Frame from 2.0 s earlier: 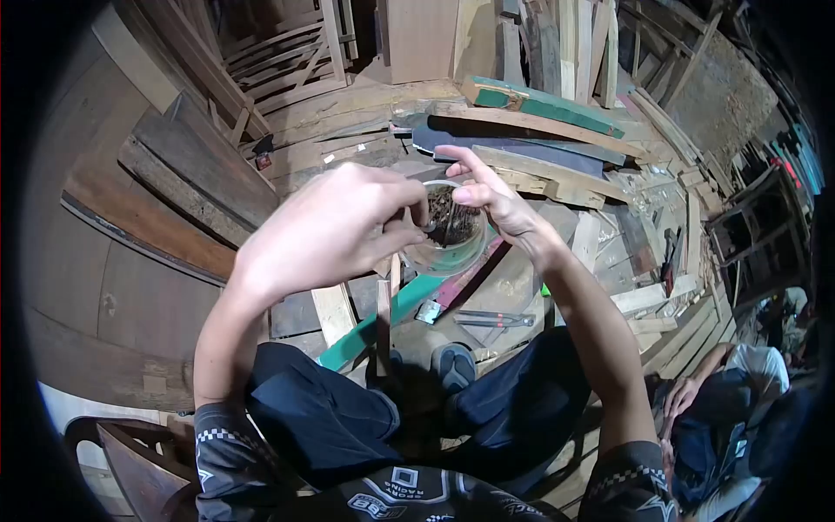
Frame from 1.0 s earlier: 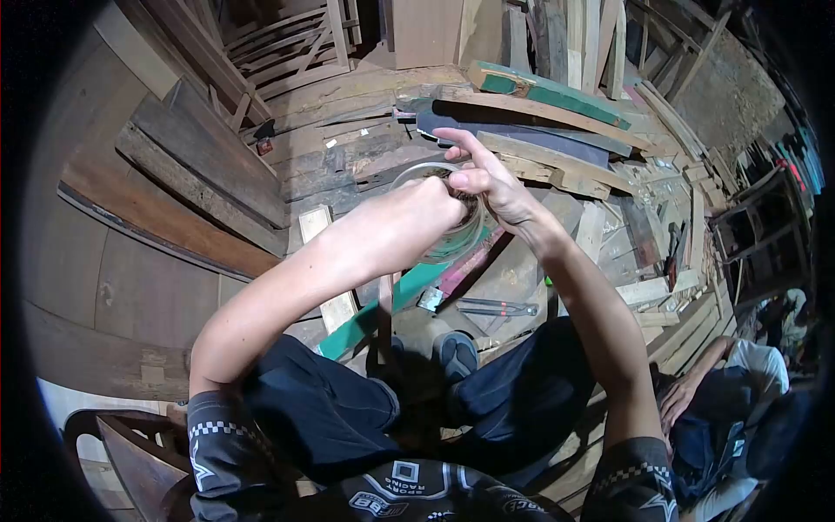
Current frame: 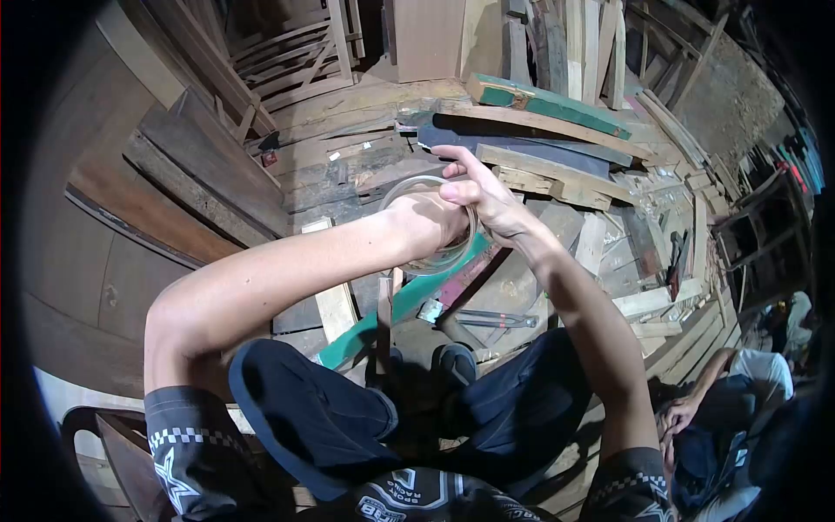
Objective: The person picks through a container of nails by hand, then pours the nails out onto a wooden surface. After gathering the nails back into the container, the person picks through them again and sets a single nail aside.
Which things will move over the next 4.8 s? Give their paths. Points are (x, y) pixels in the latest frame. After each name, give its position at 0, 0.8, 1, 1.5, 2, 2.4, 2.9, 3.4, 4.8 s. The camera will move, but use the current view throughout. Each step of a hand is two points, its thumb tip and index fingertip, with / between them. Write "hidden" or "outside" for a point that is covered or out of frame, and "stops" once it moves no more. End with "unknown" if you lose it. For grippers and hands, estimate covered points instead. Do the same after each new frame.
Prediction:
clear plastic jar of nails: (432, 223) (421, 232) (429, 223) (451, 209) (456, 198) (478, 198) (505, 199) (630, 387) (655, 416)
small dark nail: hidden hidden hidden hidden (484, 209) (626, 237) (769, 297) hidden hidden
left hand: (449, 227)/(452, 222) (436, 212)/(448, 201) (434, 242)/(439, 235) (445, 220)/(443, 208) (478, 196)/(472, 199) (625, 234)/(613, 230) (777, 293)/(768, 274) (542, 305)/(543, 304) (577, 348)/(576, 349)
right hand: (441, 194)/(433, 156) (430, 208)/(434, 160) (441, 195)/(440, 159) (467, 166)/(450, 153) (474, 154)/(456, 151) (499, 171)/(479, 150) (550, 150)/(535, 147) (658, 391)/(654, 360) (691, 424)/(681, 399)

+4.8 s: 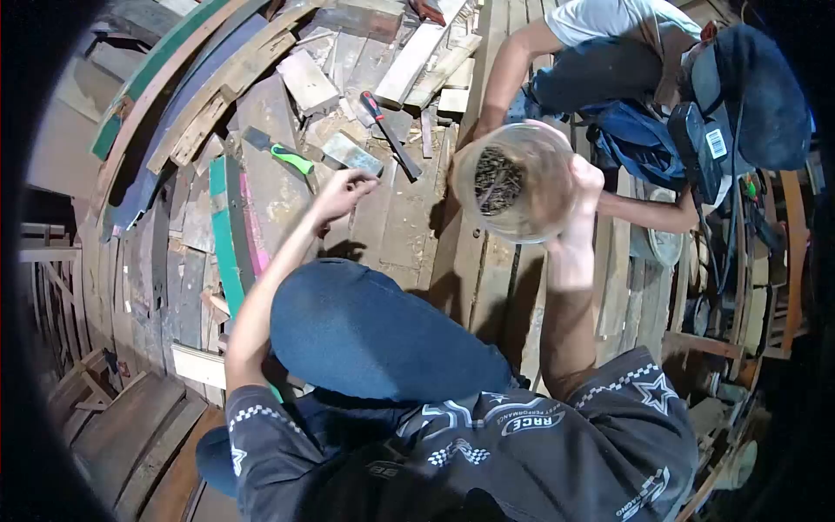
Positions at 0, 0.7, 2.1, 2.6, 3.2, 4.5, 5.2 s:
clear plastic jar of nails: (515, 183) (88, 382) (113, 391) (110, 384) (112, 376) (116, 328) (111, 327)

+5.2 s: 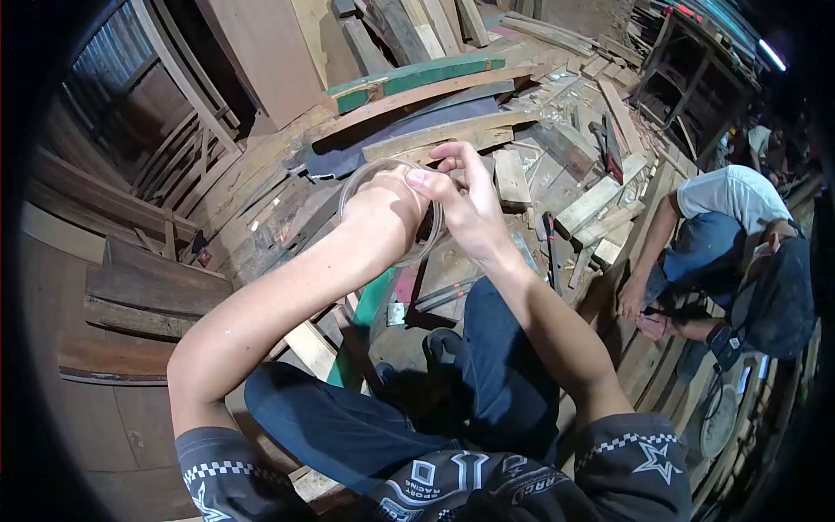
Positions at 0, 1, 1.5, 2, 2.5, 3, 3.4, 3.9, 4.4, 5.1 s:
clear plastic jar of nails: (395, 209) (402, 208) (400, 218) (426, 195) (537, 157) (675, 311) (666, 366) (644, 372) (626, 359) (416, 261)
left hand: (396, 227)/(416, 196) (426, 216)/(425, 207) (391, 247)/(388, 240) (396, 251)/(392, 254) (413, 260)/(411, 252) (557, 326)/(556, 322) (590, 326)/(587, 322) (593, 327)/(590, 322) (539, 288)/(537, 284) (328, 209)/(336, 206)
right hand: (410, 178)/(436, 160) (393, 202)/(438, 160) (412, 186)/(438, 162) (448, 159)/(463, 146) (593, 136)/(571, 130) (732, 309)/(705, 267) (706, 367)/(697, 327) (686, 371)/(671, 336) (659, 359)/(653, 304) (436, 231)/(426, 180)

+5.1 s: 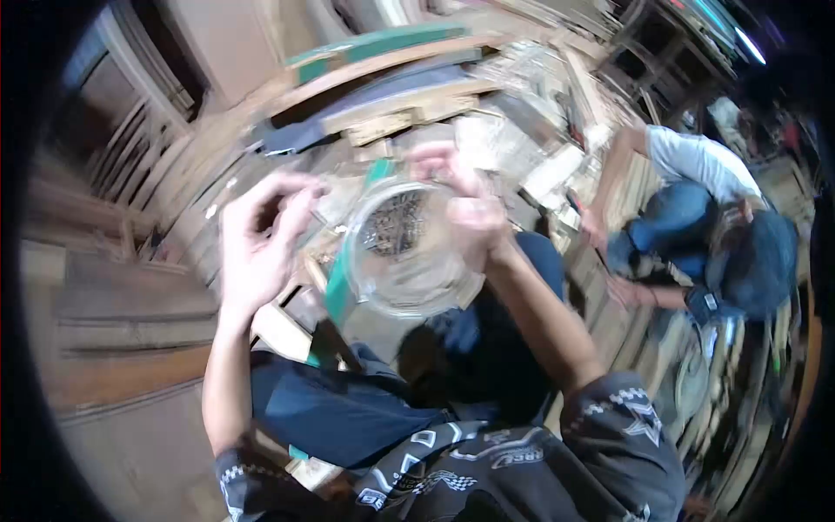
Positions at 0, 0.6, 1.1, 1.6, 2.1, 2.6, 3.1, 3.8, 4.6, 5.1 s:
clear plastic jar of nails: (411, 245) (391, 271) stops
left hand: (309, 195)/(317, 190) (344, 254)/(335, 248) (361, 263)/(341, 267) (346, 257)/(330, 261) (351, 258)/(335, 259) (348, 255)/(334, 261) (350, 259)/(335, 259) (347, 259)/(334, 263) (349, 255)/(333, 262) (330, 240)/(321, 249)
right hand: (435, 213)/(415, 155) (405, 239)/(409, 213) (396, 239)/(407, 217) (401, 251)/(395, 214) (407, 250)/(399, 207) (404, 250)/(397, 210) (403, 254)/(396, 212) (405, 251)/(392, 214) (407, 253)/(385, 226) (406, 253)/(394, 215)

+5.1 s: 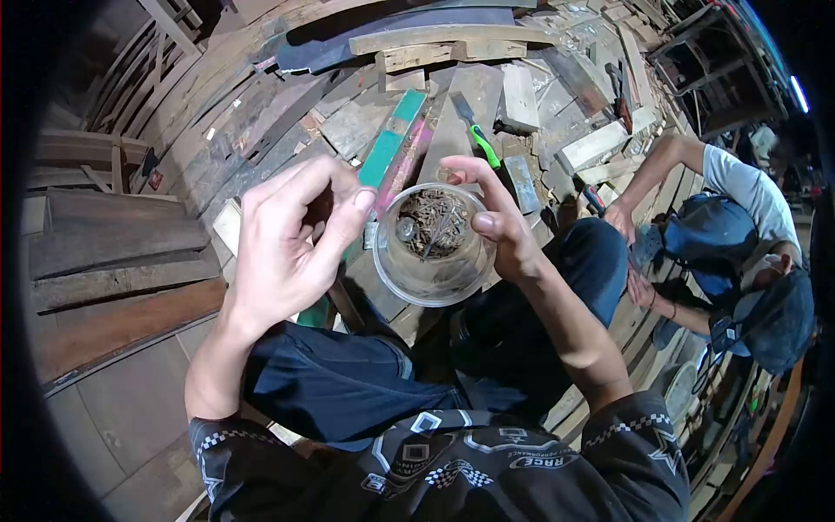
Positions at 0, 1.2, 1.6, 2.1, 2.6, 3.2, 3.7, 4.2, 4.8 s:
left hand: (363, 194)/(346, 205) (381, 215)/(365, 206) (382, 220)/(365, 211) (375, 222)/(363, 214) (386, 222)/(371, 215) (399, 230)/(384, 224) (411, 248)/(409, 234) (418, 252)/(418, 237) (400, 278)/(400, 271)
right hand: (466, 223)/(449, 164) (464, 220)/(453, 165) (469, 217)/(454, 165) (469, 217)/(455, 162) (465, 214)/(454, 162) (462, 210)/(453, 163) (470, 211)/(451, 165) (456, 215)/(456, 170) (434, 240)/(443, 174)

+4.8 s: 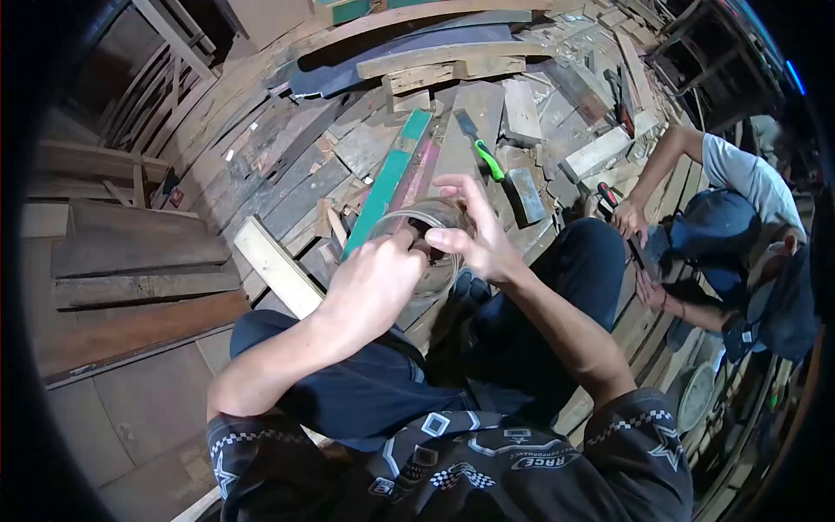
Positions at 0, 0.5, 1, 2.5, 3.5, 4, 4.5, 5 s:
clear plastic jar of nails: (421, 245) (406, 257) (417, 254) (440, 233) (436, 238) stops
left hand: (402, 273)/(402, 267) (421, 251)/(424, 254) (403, 267)/(404, 259) (421, 263)/(416, 245) (423, 267)/(416, 251) (418, 259)/(413, 242) stops
right hand: (431, 238)/(438, 182) (406, 257)/(425, 197) (426, 242)/(433, 188) (462, 213)/(457, 169) (454, 213)/(455, 177) (449, 213)/(450, 179) (449, 211)/(449, 180) (459, 216)/(448, 175)

